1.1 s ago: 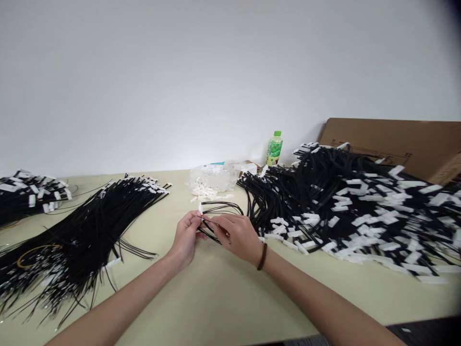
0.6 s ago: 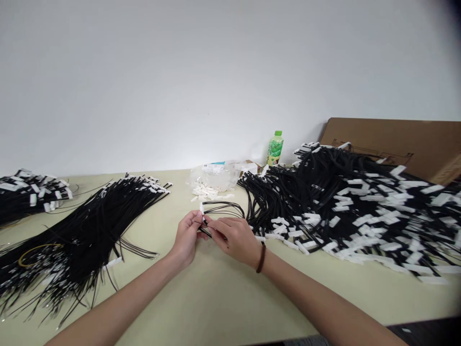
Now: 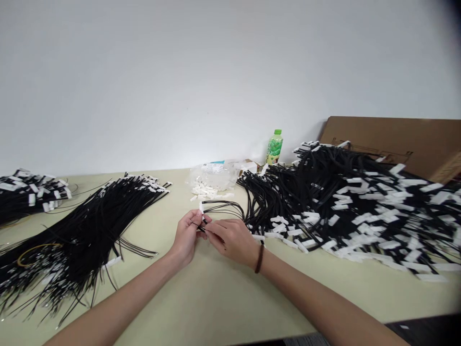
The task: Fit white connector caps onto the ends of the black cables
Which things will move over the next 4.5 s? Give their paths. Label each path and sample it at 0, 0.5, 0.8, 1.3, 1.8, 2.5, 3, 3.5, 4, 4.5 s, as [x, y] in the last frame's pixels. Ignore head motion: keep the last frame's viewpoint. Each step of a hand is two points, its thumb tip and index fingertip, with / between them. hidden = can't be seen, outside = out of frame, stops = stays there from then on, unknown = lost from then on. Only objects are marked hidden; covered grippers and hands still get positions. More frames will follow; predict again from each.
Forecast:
looped black cable harness with white connectors: [219, 214] [219, 214] [219, 214] [217, 219] [211, 211] [194, 201] [197, 208] [203, 212] [200, 207] [198, 207]
left hand: [204, 212]/[207, 219] [204, 211]/[208, 219] [203, 212]/[207, 220] [203, 210]/[205, 216] [192, 205]/[194, 207] [175, 199]/[177, 201] [179, 197]/[181, 203] [181, 205]/[187, 209] [179, 200]/[184, 201] [176, 199]/[179, 201]
right hand: [209, 231]/[210, 238] [208, 233]/[208, 238] [208, 233]/[209, 239] [222, 213]/[215, 210] [252, 186]/[247, 184] [247, 189]/[243, 188] [251, 186]/[246, 185] [248, 189]/[243, 187] [247, 190]/[241, 187] [245, 191]/[238, 188]

